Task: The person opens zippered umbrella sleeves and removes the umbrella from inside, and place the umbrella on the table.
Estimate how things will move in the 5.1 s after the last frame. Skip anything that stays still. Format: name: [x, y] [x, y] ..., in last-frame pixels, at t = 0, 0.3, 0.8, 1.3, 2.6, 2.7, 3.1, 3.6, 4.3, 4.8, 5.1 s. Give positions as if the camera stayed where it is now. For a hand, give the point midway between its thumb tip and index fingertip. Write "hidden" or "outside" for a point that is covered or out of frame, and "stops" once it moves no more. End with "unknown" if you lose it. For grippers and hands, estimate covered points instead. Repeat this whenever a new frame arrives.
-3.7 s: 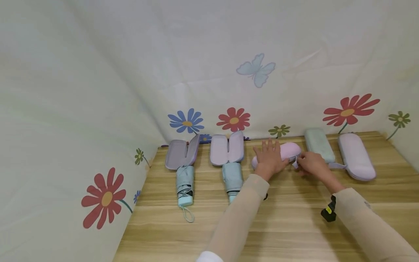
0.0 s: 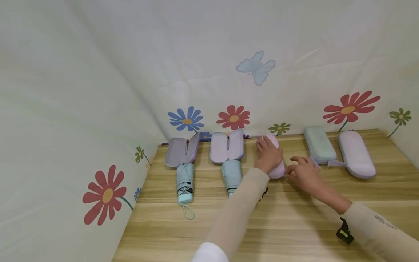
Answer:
left hand: [266, 141] [267, 141] [272, 142] [277, 145] [272, 145] [270, 143] [264, 137] [264, 138] [265, 140] stops
right hand: [280, 175] [281, 171] [283, 159] [287, 150] [291, 155] [289, 158] [276, 167] [284, 168] [282, 153] [276, 144] [275, 143]

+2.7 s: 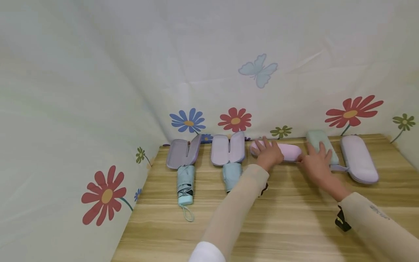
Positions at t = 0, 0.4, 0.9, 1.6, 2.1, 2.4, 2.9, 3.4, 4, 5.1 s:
right hand: [291, 161] [278, 170] [286, 171] [283, 156] [277, 147] [277, 146] [277, 147] [278, 148] [284, 139] [291, 139]

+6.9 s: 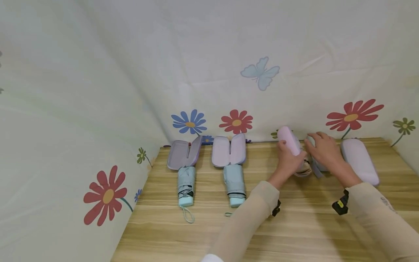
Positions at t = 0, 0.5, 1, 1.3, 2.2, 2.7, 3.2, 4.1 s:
pink zippered umbrella case: [293, 151] [287, 155] [284, 156] [283, 156] stops
beige folded umbrella: [301, 160] [301, 160] [301, 160] [301, 160] [292, 152] stops
left hand: [289, 146] [269, 149] [269, 158] [269, 162] [266, 162] [269, 161] stops
right hand: [300, 137] [301, 138] [299, 141] [293, 142] [284, 146] [285, 148] stops

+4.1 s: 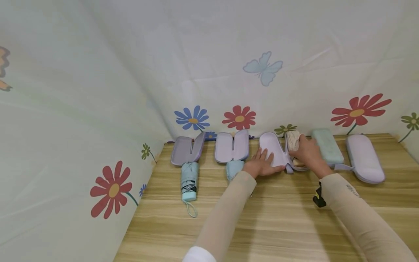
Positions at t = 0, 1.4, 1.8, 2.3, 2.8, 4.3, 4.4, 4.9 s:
pink zippered umbrella case: [283, 152] [280, 150] [278, 148] stops
beige folded umbrella: [297, 149] [299, 148] [301, 168] [294, 193] [290, 193] [284, 188] stops
left hand: [273, 158] [269, 157] [267, 157] [267, 157] [267, 156] [268, 151] [271, 151] [291, 158]
right hand: [289, 147] [292, 143] [292, 161] [284, 185] [279, 186] [282, 173] [289, 169] [318, 155]

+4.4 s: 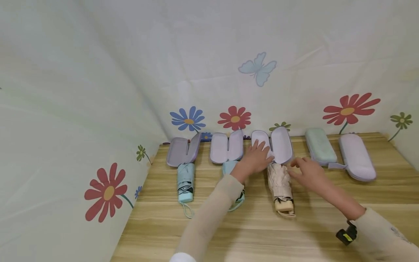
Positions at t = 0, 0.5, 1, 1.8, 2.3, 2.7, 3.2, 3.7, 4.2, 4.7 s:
mint green zippered umbrella case: [321, 146] [321, 146] [321, 146] [321, 147] [321, 147] [318, 149] [319, 150] [321, 155] [327, 161] [325, 160]
left hand: [266, 151] [286, 158] [320, 166] [325, 159] [326, 158] [322, 158] [311, 149] [311, 156] [318, 152] [332, 161]
right hand: [284, 168] [312, 154] [328, 153] [341, 159] [345, 154] [339, 152] [337, 149] [340, 146] [343, 148] [344, 147]

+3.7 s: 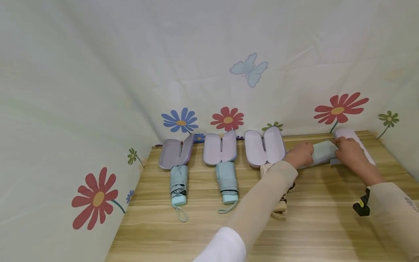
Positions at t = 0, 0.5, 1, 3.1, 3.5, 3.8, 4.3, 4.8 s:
left hand: [303, 155] [309, 151] [323, 160] [308, 152] [309, 153] stops
right hand: [331, 146] [334, 147] [335, 146] [328, 163] [328, 164] [328, 162] [328, 161] [330, 159]

